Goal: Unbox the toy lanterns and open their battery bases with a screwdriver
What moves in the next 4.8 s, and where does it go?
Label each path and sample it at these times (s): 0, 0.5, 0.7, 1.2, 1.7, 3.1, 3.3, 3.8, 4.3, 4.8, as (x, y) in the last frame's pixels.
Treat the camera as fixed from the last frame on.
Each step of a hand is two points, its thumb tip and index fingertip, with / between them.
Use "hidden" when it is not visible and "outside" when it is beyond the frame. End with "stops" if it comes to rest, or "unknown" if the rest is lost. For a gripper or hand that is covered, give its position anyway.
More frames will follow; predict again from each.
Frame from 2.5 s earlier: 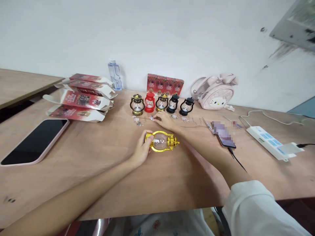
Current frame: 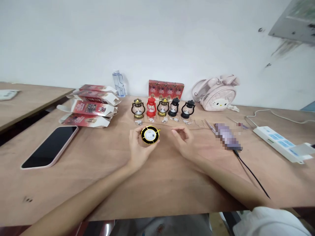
gold toy lantern: (150, 136) (154, 142) (155, 142) (155, 141) (156, 141) (155, 146) (156, 145) (156, 146) (158, 144) (157, 143)
small white battery cover: (150, 135) (160, 144) (161, 144) (159, 142) (160, 143) (163, 150) (164, 149) (165, 147) (188, 124) (200, 121)
left hand: (158, 139)/(147, 128) (159, 146)/(161, 137) (160, 146)/(161, 137) (157, 144)/(158, 134) (157, 145)/(159, 136) (163, 149)/(165, 141) (164, 149)/(166, 141) (163, 149)/(165, 140) (162, 148)/(165, 137) (161, 147)/(164, 137)
right hand: (173, 131)/(172, 130) (160, 147)/(160, 148) (162, 148)/(160, 150) (203, 123)/(203, 123) (199, 119)/(199, 119) (165, 146)/(164, 148) (165, 146)/(165, 148) (166, 145)/(165, 147) (193, 123)/(190, 126) (201, 118)/(201, 121)

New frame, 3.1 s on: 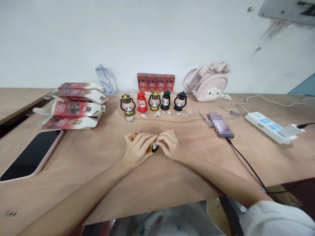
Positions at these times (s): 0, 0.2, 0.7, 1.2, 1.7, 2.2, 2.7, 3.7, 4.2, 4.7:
gold toy lantern: (147, 142) (147, 142) (148, 142) (149, 140) (149, 140) (148, 140) (148, 141) (148, 140) (149, 135) (149, 123)
small white battery cover: (155, 146) (156, 145) (156, 143) (180, 117) (192, 113) stops
left hand: (155, 145)/(157, 136) (156, 145)/(158, 136) (155, 144)/(157, 136) (155, 143)/(156, 133) (154, 142)/(155, 132) (156, 143)/(156, 134) (157, 145)/(158, 136) (155, 143)/(155, 133) (155, 137)/(157, 127) (155, 135)/(168, 135)
right hand: (157, 142)/(157, 144) (157, 141)/(158, 143) (158, 140)/(158, 143) (185, 115)/(182, 119) (194, 110)/(194, 113) (155, 144)/(156, 145) (156, 145)/(157, 146) (157, 143)/(155, 143) (163, 130)/(163, 133) (158, 135)/(156, 134)

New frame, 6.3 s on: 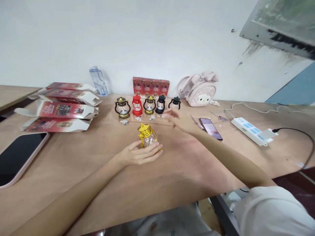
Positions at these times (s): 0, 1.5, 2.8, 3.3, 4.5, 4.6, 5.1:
gold toy lantern: (147, 136) (183, 106) stops
gold toy lantern: hidden hidden hidden hidden hidden (167, 129) (177, 125)
red printed lantern box: (164, 88) (164, 88) (157, 124) (150, 133) (151, 134) (149, 131) (132, 120)
left hand: (148, 150)/(162, 155) (150, 149)/(152, 148) (146, 137)/(141, 124) (140, 132)/(141, 129) (143, 136)/(140, 126) (141, 135)/(138, 125) (136, 135)/(124, 123)
right hand: (164, 117)/(163, 114) (181, 94)/(185, 92) (169, 125)/(171, 115) (174, 126)/(175, 119) (166, 132)/(165, 133) (172, 127)/(172, 127) (187, 117)/(186, 117)

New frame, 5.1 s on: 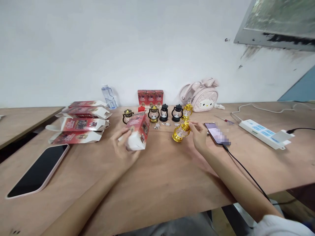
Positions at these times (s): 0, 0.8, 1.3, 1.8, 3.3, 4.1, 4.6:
red printed lantern box: (138, 130) (139, 145) (140, 143) (140, 143) (146, 138) (150, 143) (146, 145)
left hand: (142, 143)/(131, 132) (155, 158)/(160, 156) (154, 156)/(161, 155) (160, 160)/(170, 161) (147, 146)/(156, 137) (148, 148)/(157, 139) (144, 148)/(150, 147)
right hand: (190, 124)/(189, 123) (159, 160)/(162, 147) (165, 157)/(165, 153) (160, 160)/(161, 154) (171, 143)/(168, 144) (170, 154)/(167, 135) (162, 176)/(157, 149)

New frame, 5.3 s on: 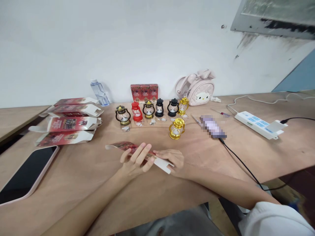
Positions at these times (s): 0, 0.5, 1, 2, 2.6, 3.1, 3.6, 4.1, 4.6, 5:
gold toy lantern: (177, 128) (177, 128) (177, 128) (177, 128) (176, 129) (172, 132) (155, 144) (151, 143) (155, 147) (156, 148)
red printed lantern box: (143, 155) (142, 148) (108, 131) (64, 101) (67, 98) stops
left hand: (150, 156)/(157, 157) (152, 151)/(154, 142) (115, 134)/(118, 125) (68, 108)/(67, 93) (89, 115)/(89, 102) (158, 158)/(154, 143) (157, 152)/(151, 144) (152, 149)/(145, 147) (150, 147)/(144, 150) (152, 149)/(146, 151)
right hand: (161, 163)/(155, 159) (158, 160)/(159, 142) (158, 149)/(160, 136) (159, 158)/(152, 153) (168, 138)/(179, 130) (168, 134)/(179, 121) (172, 134)/(169, 136) (167, 141)/(164, 144) (168, 134)/(170, 136) (165, 137)/(169, 138)

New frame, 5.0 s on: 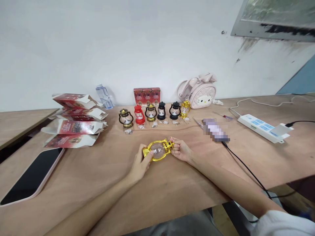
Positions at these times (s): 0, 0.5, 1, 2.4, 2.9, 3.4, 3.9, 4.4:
gold toy lantern: (158, 150) (137, 144) (101, 135) (104, 134) stops
thin wire lantern handle: (170, 140) (156, 138) (125, 147) (130, 151) stops
left hand: (154, 151)/(149, 154) (127, 144)/(137, 149) (92, 139)/(104, 139) (97, 139)/(106, 139) stops
right hand: (168, 140)/(171, 141) (157, 138)/(155, 141) (122, 154)/(127, 151) (166, 125)/(169, 121) (162, 123)/(168, 117) (160, 121)/(166, 116) (166, 119)/(166, 117) (163, 122)/(161, 122)

